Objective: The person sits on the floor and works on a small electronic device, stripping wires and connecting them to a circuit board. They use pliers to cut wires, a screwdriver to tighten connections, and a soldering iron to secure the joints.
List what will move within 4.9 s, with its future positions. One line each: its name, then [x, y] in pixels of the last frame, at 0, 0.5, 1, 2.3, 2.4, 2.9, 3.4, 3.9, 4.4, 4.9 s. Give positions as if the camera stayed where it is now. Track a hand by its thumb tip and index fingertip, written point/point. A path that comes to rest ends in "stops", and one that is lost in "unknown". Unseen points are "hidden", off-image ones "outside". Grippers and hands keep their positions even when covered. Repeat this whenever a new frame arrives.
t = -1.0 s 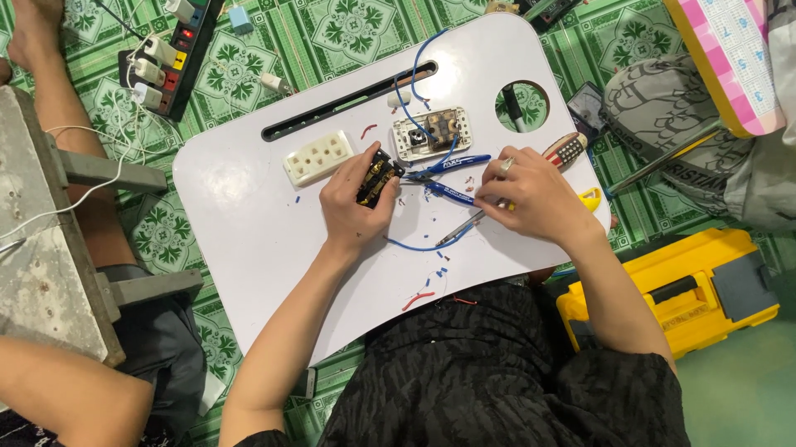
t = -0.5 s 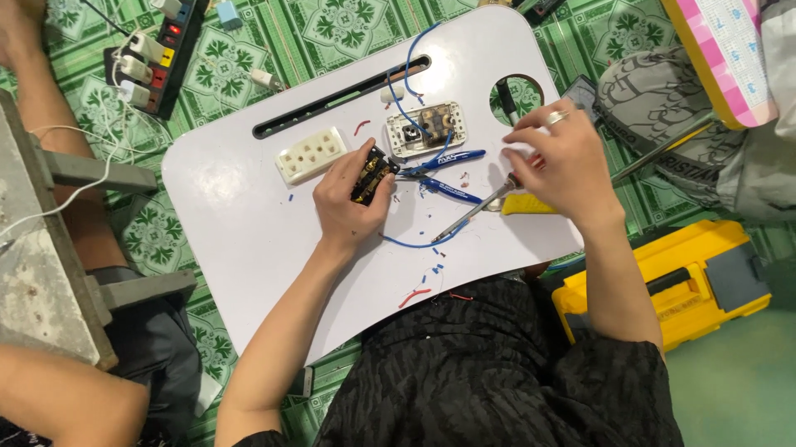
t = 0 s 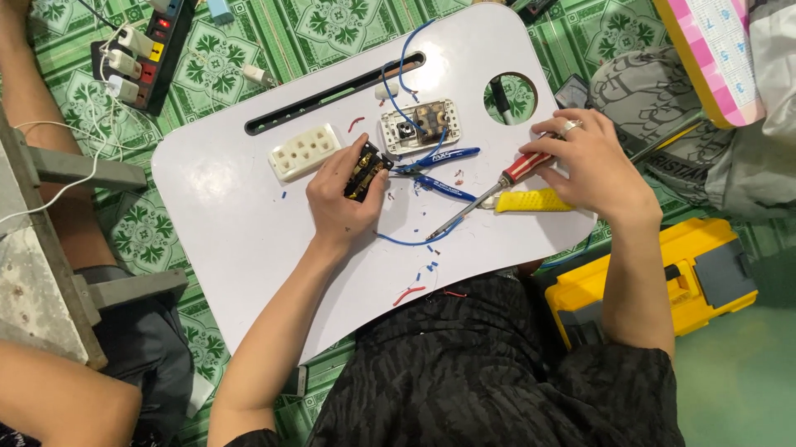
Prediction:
screwdriver with stars-and-stripes handle: [507, 178] [538, 165] [536, 152] [385, 206] [375, 191] [377, 152] [399, 175] [404, 162] [398, 173] [405, 174]
right hand: [543, 174]/[528, 154] [574, 167]/[564, 143] [594, 160]/[641, 112] [390, 218]/[362, 198] [382, 195]/[362, 140] [367, 175]/[364, 155] [384, 178]/[388, 175] [370, 177]/[376, 166] [379, 177]/[384, 187] [379, 185]/[384, 178]

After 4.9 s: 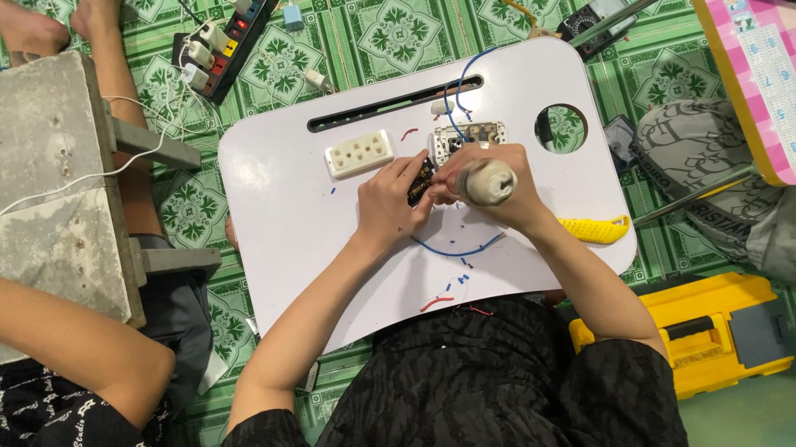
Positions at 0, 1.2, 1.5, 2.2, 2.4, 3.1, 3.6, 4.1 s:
screwdriver with stars-and-stripes handle: [463, 181] [454, 179] [450, 150] [493, 152] [479, 150] [467, 147] [468, 190] [472, 186]
right hand: [435, 189]/[442, 183] [427, 189]/[437, 186] [436, 171]/[437, 171] [454, 165]/[448, 159] [444, 166]/[436, 162] [440, 164]/[430, 157] [438, 182]/[432, 180] [439, 180]/[439, 187]

